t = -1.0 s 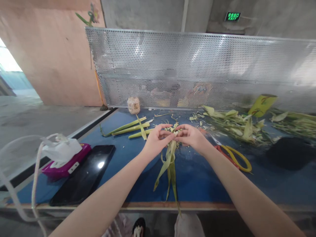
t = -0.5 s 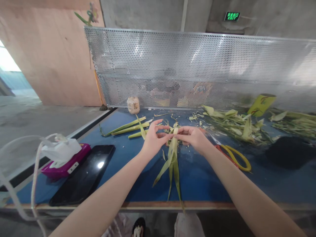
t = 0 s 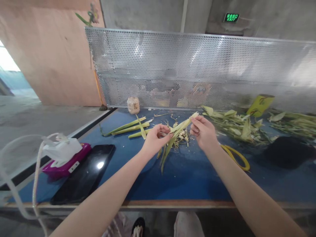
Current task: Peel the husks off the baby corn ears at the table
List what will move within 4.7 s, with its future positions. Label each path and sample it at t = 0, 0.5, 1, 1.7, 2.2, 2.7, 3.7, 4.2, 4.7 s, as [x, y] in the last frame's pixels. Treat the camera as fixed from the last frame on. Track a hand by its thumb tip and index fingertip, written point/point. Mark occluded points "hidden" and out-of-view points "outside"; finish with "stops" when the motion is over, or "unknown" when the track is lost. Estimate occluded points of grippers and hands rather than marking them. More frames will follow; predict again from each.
baby corn ear in pale green husk: [179, 129] [179, 130] [181, 128] [183, 125] [183, 124] [184, 125] [188, 124] [182, 132] [188, 126]
left hand: [173, 135]/[169, 131] [168, 138]/[165, 133] [172, 137]/[172, 130] [172, 135]/[171, 131] [171, 135]/[170, 131] [173, 137]/[171, 135] [154, 132]/[155, 124] [170, 132]/[172, 125] [169, 131]/[169, 129]
right hand: [191, 120]/[195, 121] [193, 119]/[198, 119] [192, 119]/[197, 120] [196, 117]/[202, 120] [196, 117]/[201, 119] [196, 117]/[201, 119] [202, 116]/[204, 116] [192, 122]/[195, 121] [201, 116]/[201, 117]

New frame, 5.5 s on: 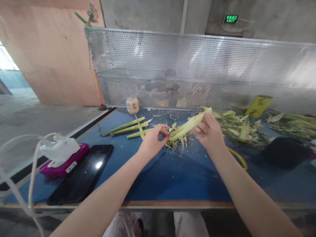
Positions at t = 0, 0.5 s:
baby corn ear in pale green husk: [188, 126] [183, 135]
left hand: [165, 137]/[168, 129] [175, 136]/[177, 125]
right hand: [204, 113]/[202, 117] [193, 122]/[193, 122]

